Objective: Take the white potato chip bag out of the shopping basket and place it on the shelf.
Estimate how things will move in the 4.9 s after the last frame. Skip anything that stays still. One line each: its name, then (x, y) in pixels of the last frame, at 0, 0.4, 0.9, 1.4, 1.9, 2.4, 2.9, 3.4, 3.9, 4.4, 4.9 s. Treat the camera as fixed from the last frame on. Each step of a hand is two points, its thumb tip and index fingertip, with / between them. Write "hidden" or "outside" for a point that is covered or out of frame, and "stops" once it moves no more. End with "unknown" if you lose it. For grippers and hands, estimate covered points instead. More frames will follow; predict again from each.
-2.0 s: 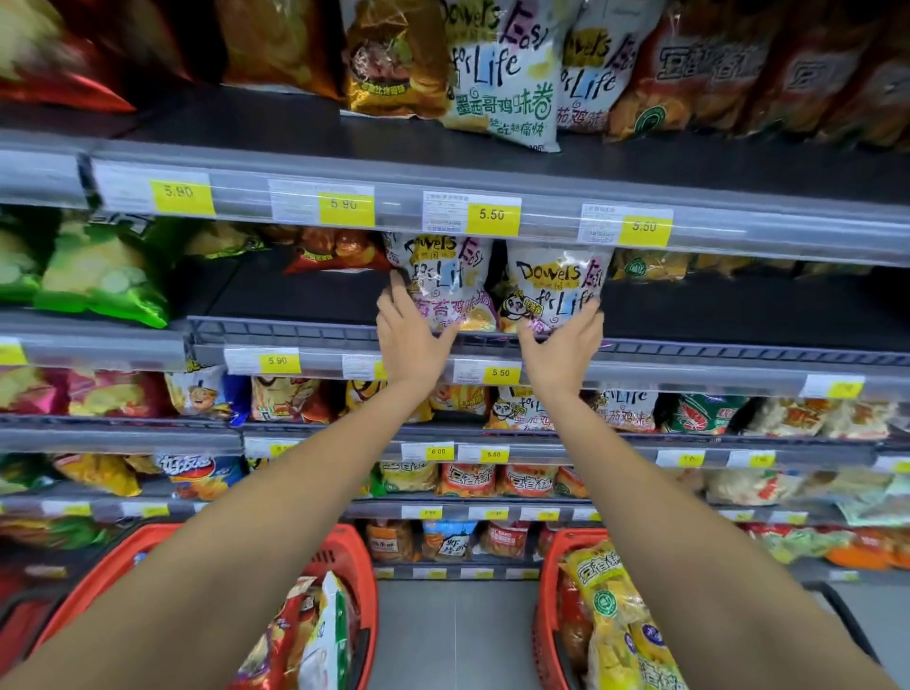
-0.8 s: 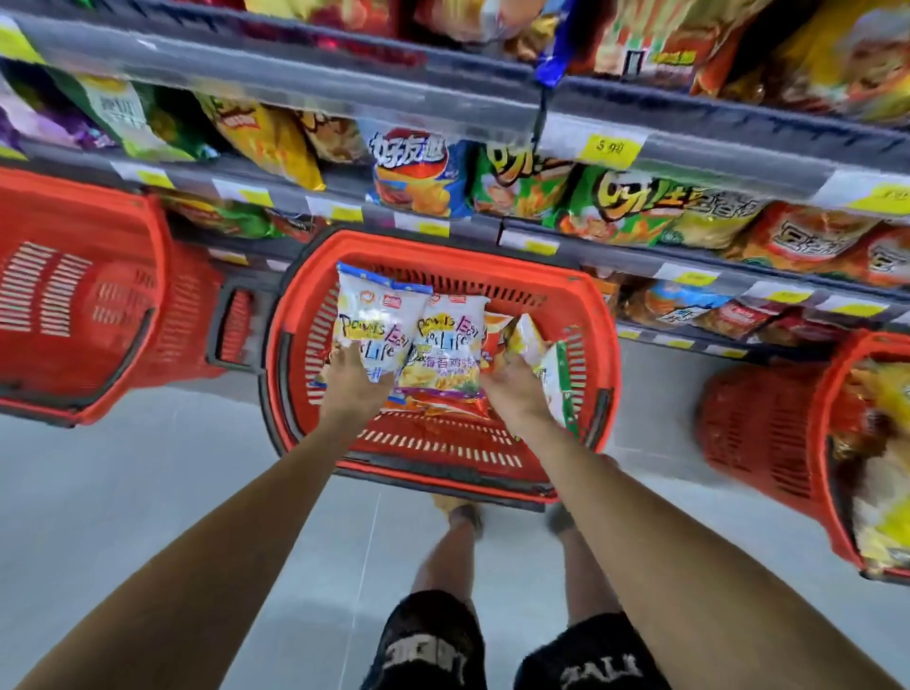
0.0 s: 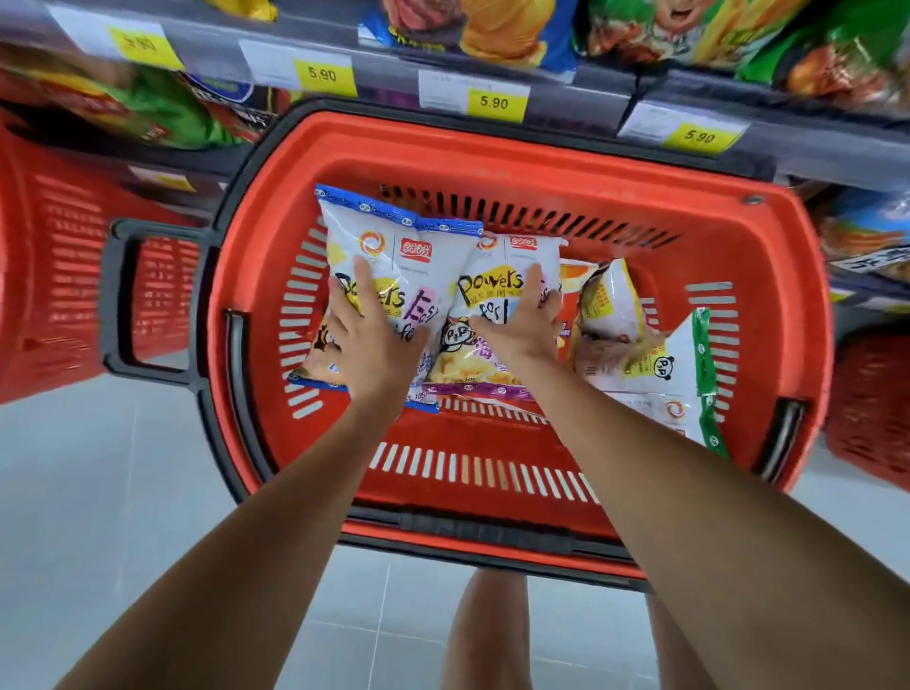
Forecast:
white chip bag with blue trim: (394, 292) (387, 304) (492, 498) hidden hidden hidden hidden hidden hidden hidden hidden
white chip bag with purple trim: (498, 313) (496, 326) (622, 412) hidden hidden hidden hidden hidden hidden hidden hidden
left hand: (431, 325)/(356, 260) (400, 332)/(343, 269) (483, 463)/(387, 386) unknown
right hand: (473, 314)/(536, 262) (494, 327)/(542, 282) (656, 464)/(736, 396) unknown

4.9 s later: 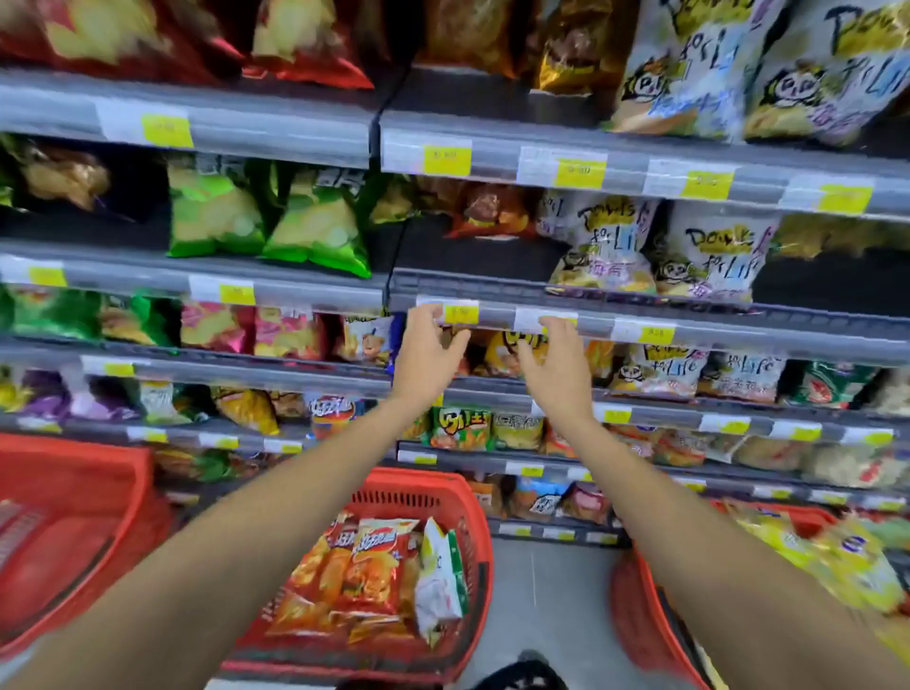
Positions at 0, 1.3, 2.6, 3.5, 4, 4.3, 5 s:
white chip bag with green trim: (444, 586) (437, 600) (395, 584) (354, 585) (353, 591) (352, 589) (284, 594)
white chip bag with yellow trim: (431, 541) (431, 541) (431, 541) (424, 549) (428, 562) (428, 567) (384, 533)
left hand: (466, 328)/(445, 308) (401, 602)/(393, 592) (387, 574)/(378, 590) (357, 579)/(331, 583) (352, 583)/(317, 590) (349, 584)/(320, 589) (294, 587)/(263, 607)
right hand: (523, 339)/(537, 320) (432, 602)/(452, 586) (404, 565)/(427, 558) (420, 573)/(440, 555) (421, 590)/(445, 576) (434, 585)/(445, 573) (401, 576)/(389, 562)

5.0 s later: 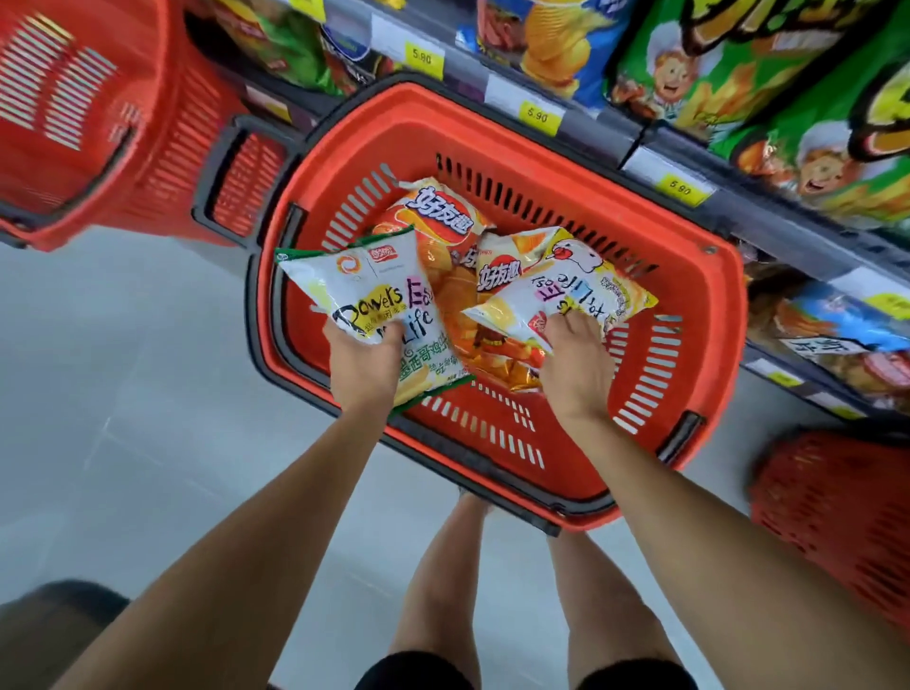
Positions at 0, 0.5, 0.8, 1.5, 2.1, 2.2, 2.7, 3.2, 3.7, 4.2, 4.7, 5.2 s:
white chip bag with green trim: (381, 316) (400, 319) (392, 317) (414, 300) (390, 291) (390, 292) (392, 294) (418, 311) (544, 474) hidden hidden hidden
white chip bag with yellow trim: (562, 292) (546, 293) (502, 293) (527, 292) (468, 238) (477, 249) (468, 252) (517, 283) (826, 410) hidden hidden hidden
left hand: (397, 317)/(350, 321) (415, 317)/(367, 321) (407, 312)/(357, 310) (428, 308)/(389, 293) (404, 295)/(361, 288) (403, 298)/(361, 290) (403, 300)/(367, 291) (429, 312)/(390, 299) (570, 438)/(433, 370) unknown
right hand: (563, 366)/(551, 337) (564, 380)/(549, 358) (564, 351)/(535, 331) (535, 324)/(549, 325) (477, 296)/(463, 289) (483, 309)/(484, 270) (467, 296)/(494, 236) (528, 301)/(536, 285) (782, 409)/(809, 395) unknown

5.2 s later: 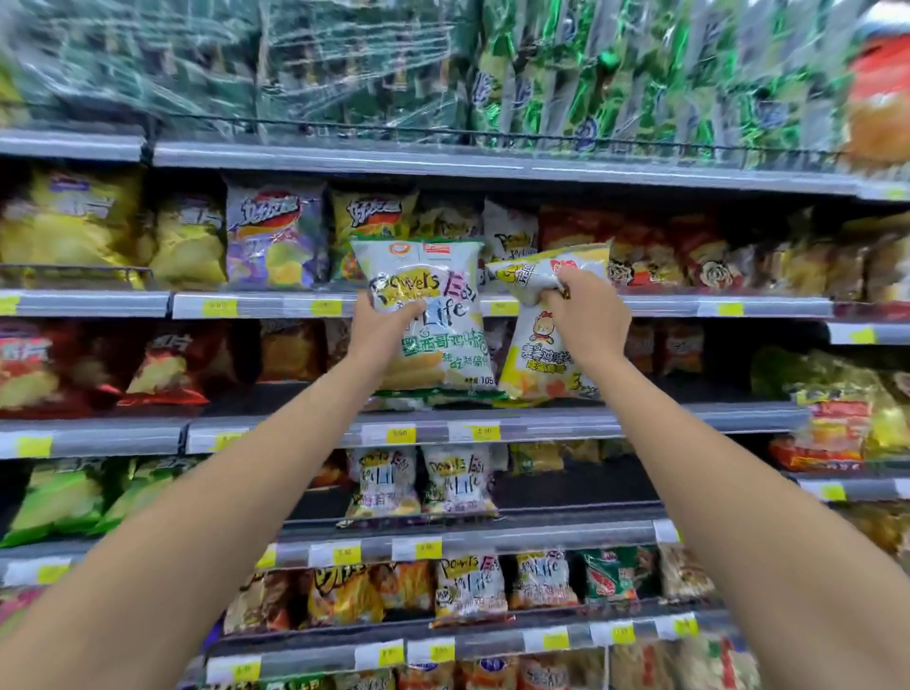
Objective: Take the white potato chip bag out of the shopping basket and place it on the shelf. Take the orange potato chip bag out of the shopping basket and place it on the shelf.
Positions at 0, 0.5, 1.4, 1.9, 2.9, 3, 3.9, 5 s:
white chip bag with green trim: (429, 316) (473, 250) (462, 253) (469, 240) stops
white chip bag with yellow trim: (547, 324) (553, 254) (547, 251) (561, 239) (533, 238) stops
left hand: (423, 293)/(367, 288) (469, 231)/(426, 228) (449, 233)/(408, 240) (459, 213)/(418, 218) (462, 230)/(429, 225) (464, 231)/(428, 222) (457, 327)/(435, 311) outside
right hand: (563, 290)/(567, 301) (557, 224)/(564, 231) (519, 252)/(538, 227) (550, 231)/(563, 205) (513, 246)/(537, 217) (513, 252)/(536, 219) (479, 337)/(480, 325) outside

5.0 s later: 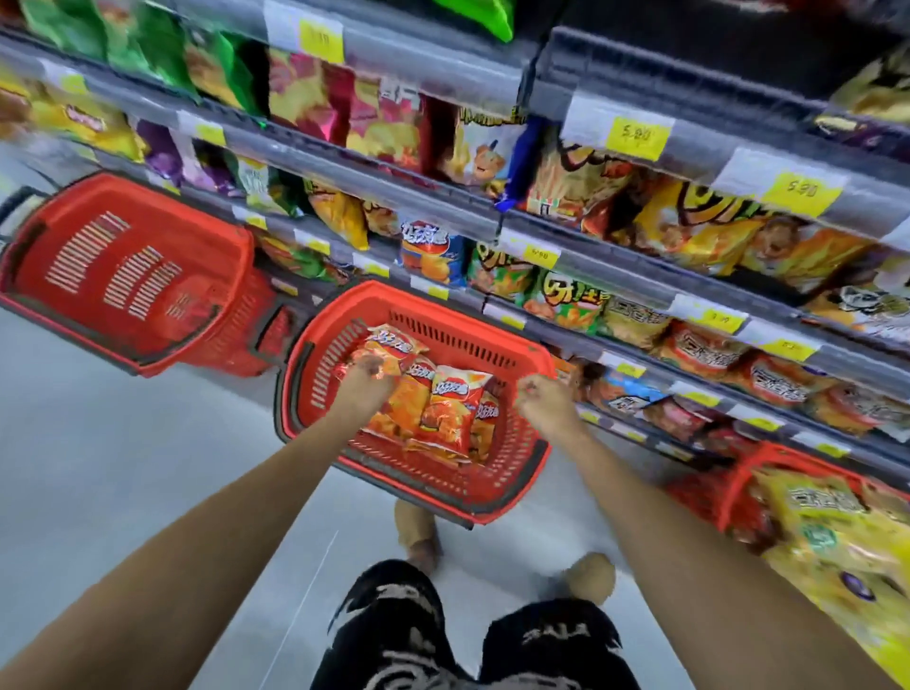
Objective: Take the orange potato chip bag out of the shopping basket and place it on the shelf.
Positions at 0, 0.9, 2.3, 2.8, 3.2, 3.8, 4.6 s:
red-orange chip bag: (384, 359) (379, 354) (390, 413) (512, 436) (643, 351) outside outside
red-orange chip bag with cream top: (451, 408) (443, 391) (485, 426) (656, 493) outside hidden outside
left hand: (392, 378)/(395, 371) (398, 379)/(377, 344) (398, 425)/(373, 387) (520, 437)/(476, 371) (654, 344)/(591, 228) unknown
right hand: (519, 400)/(510, 397) (431, 408)/(459, 388) (484, 437)/(523, 401) (647, 474)/(718, 416) (892, 431)/outside unknown

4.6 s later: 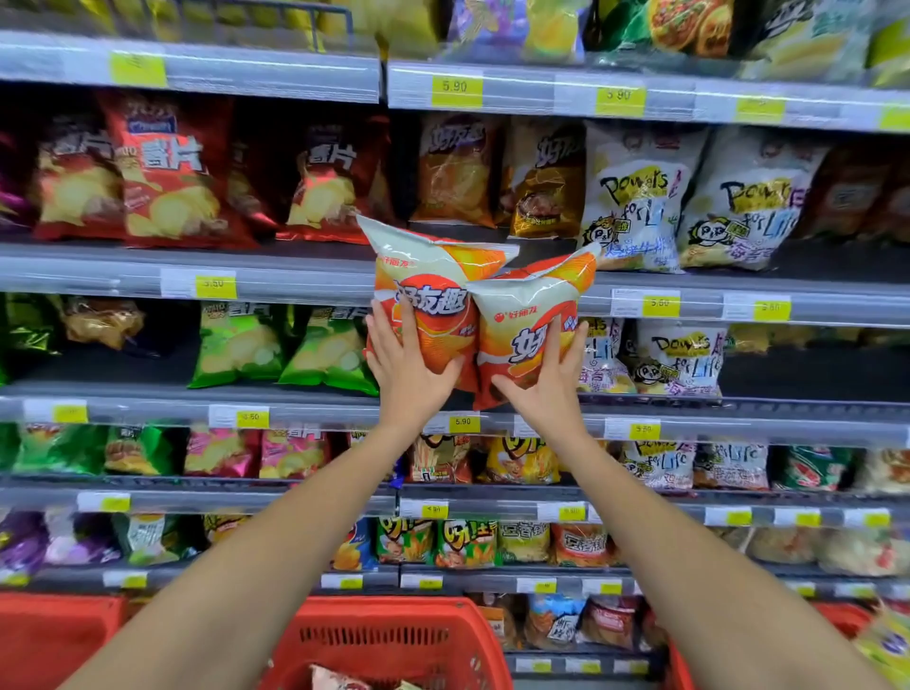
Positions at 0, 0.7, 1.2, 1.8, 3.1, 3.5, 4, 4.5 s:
red-orange chip bag: (429, 302) (400, 391) (416, 363) (426, 347) (422, 343) hidden hidden hidden
red-orange chip bag with cream top: (529, 324) (507, 406) (509, 363) (500, 347) (493, 340) hidden hidden hidden
left hand: (465, 352)/(399, 292) (412, 424)/(375, 377) (430, 367)/(388, 331) (437, 336)/(394, 314) (402, 513)/(378, 496) outside outside outside
right hand: (492, 370)/(560, 309) (505, 437)/(540, 383) (504, 376)/(545, 348) (487, 340)/(528, 346) (448, 497)/(462, 493) (415, 675)/(423, 675) outside outside

